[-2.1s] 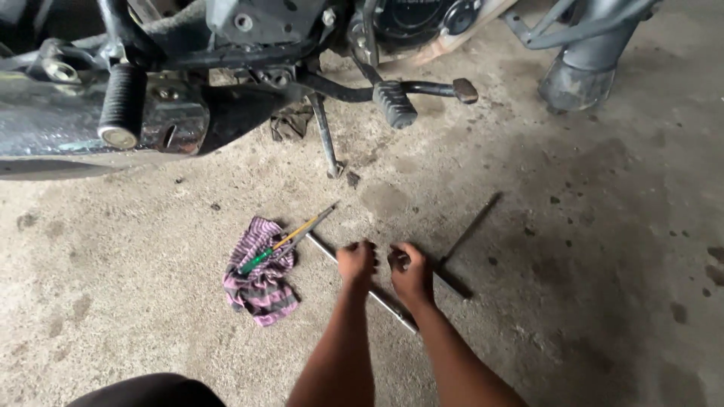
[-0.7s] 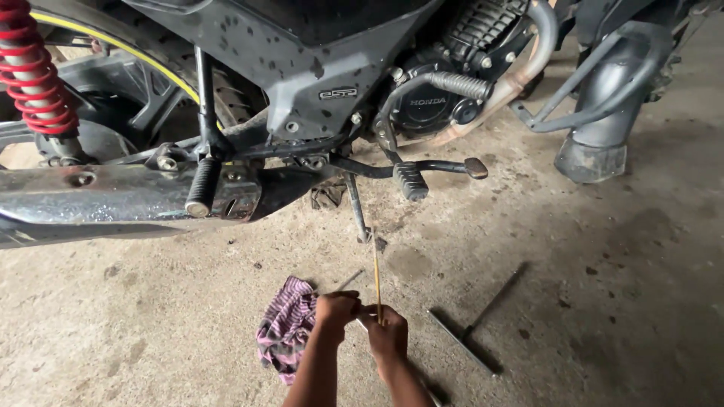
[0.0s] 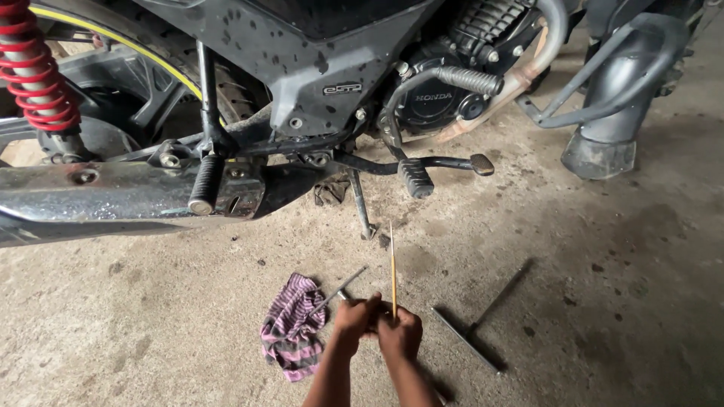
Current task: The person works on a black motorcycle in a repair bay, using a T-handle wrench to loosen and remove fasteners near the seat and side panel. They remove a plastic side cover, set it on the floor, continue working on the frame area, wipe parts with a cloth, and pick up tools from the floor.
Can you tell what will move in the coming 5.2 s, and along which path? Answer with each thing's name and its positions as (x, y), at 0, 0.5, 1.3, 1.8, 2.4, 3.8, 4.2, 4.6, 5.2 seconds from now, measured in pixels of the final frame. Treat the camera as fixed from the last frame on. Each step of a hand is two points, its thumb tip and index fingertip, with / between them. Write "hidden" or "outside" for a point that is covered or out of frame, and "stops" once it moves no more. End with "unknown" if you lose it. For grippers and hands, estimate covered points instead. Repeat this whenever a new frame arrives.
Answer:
green-handled screwdriver with yellow shaft: (394, 285) (376, 253) (314, 52) (318, 4) (324, 45) (305, 95) (295, 97) (314, 106) (328, 155)
left hand: (376, 295)/(380, 308) (358, 261)/(367, 269) (295, 49)/(304, 61) (299, 21)/(307, 34) (301, 64)/(297, 68) (305, 98)/(289, 86) (303, 108)/(289, 99) (308, 102)/(298, 96) (307, 87)/(291, 86)
right hand: (378, 310)/(379, 307) (363, 274)/(364, 267) (306, 62)/(307, 60) (309, 19)/(304, 13) (327, 66)/(330, 62) (306, 91)/(326, 99) (307, 98)/(328, 103) (340, 125)/(337, 118) (330, 179)/(335, 166)

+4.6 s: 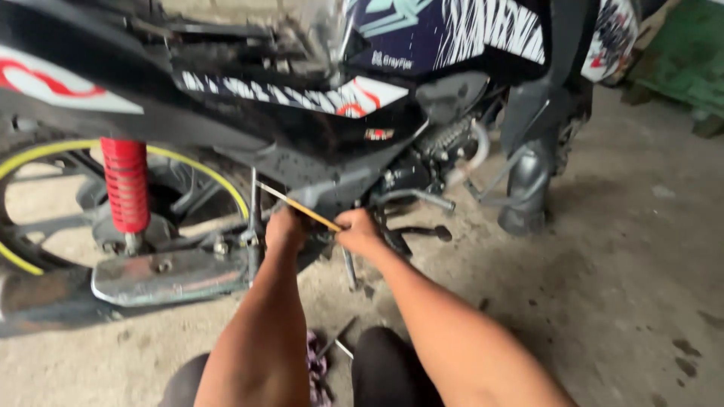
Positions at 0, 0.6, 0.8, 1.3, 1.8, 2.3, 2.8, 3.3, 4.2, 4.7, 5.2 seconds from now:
green-handled screwdriver with yellow shaft: (311, 214) (328, 263) (335, 267) (342, 270) (338, 269) (341, 258) (345, 255) (347, 262) (344, 254) (345, 265) (345, 262)
right hand: (336, 235)/(333, 228) (337, 291)/(339, 278) (344, 294)/(345, 284) (351, 296)/(352, 290) (342, 292)/(336, 297) (352, 275)/(351, 294) (352, 273)/(355, 292) (360, 272)/(360, 294) (355, 268)/(358, 291) (357, 275)/(354, 297) (355, 276)/(353, 294)

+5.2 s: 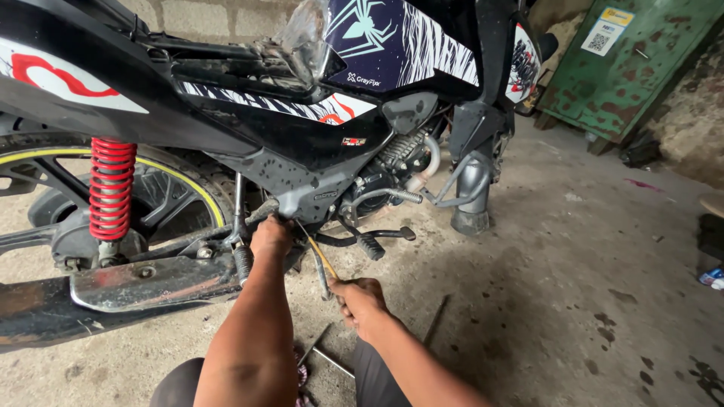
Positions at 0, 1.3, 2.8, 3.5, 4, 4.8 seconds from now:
green-handled screwdriver with yellow shaft: (326, 263) (320, 259) (319, 254) (318, 253) (323, 256) (336, 335)
right hand: (336, 276)/(335, 293) (332, 277)/(336, 285) (333, 267)/(339, 279) (330, 265)/(335, 283) (332, 269)/(333, 289) (344, 356)/(347, 363)

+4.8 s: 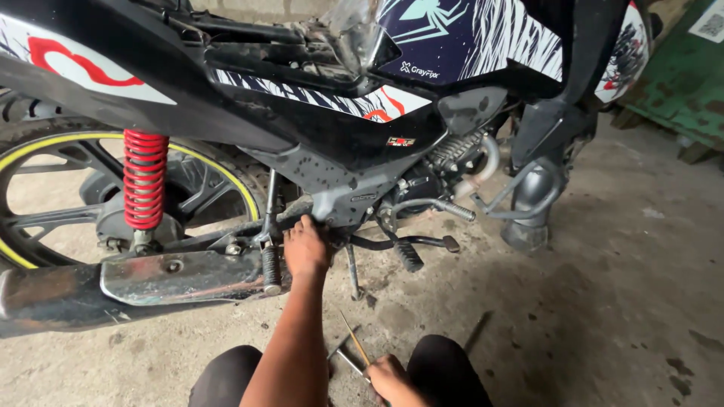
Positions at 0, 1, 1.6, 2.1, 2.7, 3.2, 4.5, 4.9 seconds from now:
green-handled screwdriver with yellow shaft: (360, 347) (349, 383) (341, 377) (333, 371) stops
pink and black striped cloth: hidden outside (339, 355) (374, 349) (358, 333) (345, 288) (324, 220) (349, 217)
left hand: (326, 227)/(310, 225) outside (319, 332)/(318, 327) (347, 329)/(349, 317) (344, 309)/(346, 294) (319, 284)/(349, 276) (278, 238)/(261, 210) (267, 244)/(253, 234)
right hand: (367, 370)/(369, 379) outside/(365, 373) (347, 341)/(320, 343) (373, 301)/(349, 307) (370, 293)/(339, 300) (338, 286)/(328, 278) (339, 222)/(332, 213) (336, 221)/(341, 217)

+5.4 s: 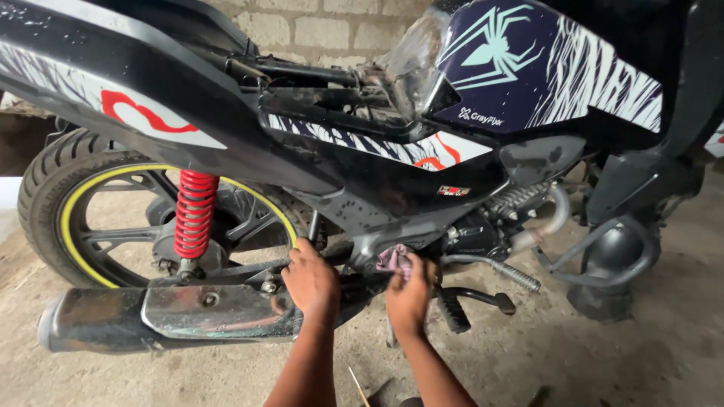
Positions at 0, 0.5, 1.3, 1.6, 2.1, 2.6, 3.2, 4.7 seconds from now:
pink and black striped cloth: (395, 261) (349, 304) (377, 265) (489, 237) (479, 239) (485, 330) (483, 245) (497, 255)
metal kick-start lever: (494, 265) (494, 265) (494, 265) (494, 265) (451, 241) (472, 301) stops
left hand: (311, 258)/(304, 249) (314, 259)/(306, 248) (315, 259)/(305, 248) (314, 257)/(304, 245) (316, 250)/(306, 241) (344, 243)/(322, 229) (461, 247)/(458, 244) (453, 250)/(451, 246)
right hand: (396, 278)/(403, 258) (360, 290)/(358, 287) (384, 267)/(381, 254) (506, 234)/(503, 226) (491, 251)/(487, 240) (490, 321)/(488, 310) (492, 242)/(492, 219) (496, 240)/(503, 241)

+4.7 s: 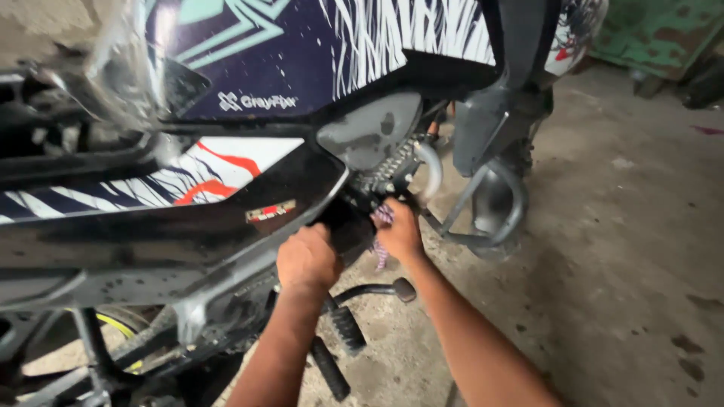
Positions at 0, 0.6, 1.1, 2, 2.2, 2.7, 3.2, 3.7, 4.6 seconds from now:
pink and black striped cloth: (382, 230) (385, 249) (380, 238) (355, 268) (393, 247) (385, 251) (381, 233) (377, 236) (420, 358)
left hand: (326, 249)/(324, 243) (324, 238)/(323, 240) (327, 249)/(323, 243) (322, 238)/(320, 237) (323, 243)/(322, 239) (321, 239)/(319, 237) (321, 243)/(319, 240) (323, 248)/(318, 242) (318, 234)/(316, 231)
right hand: (376, 213)/(384, 212) (377, 280)/(371, 244) (390, 223)/(396, 215) (362, 265)/(361, 260) (388, 243)/(388, 234) (400, 230)/(394, 222) (386, 250)/(375, 219) (377, 253)/(377, 218) (397, 324)/(410, 327)

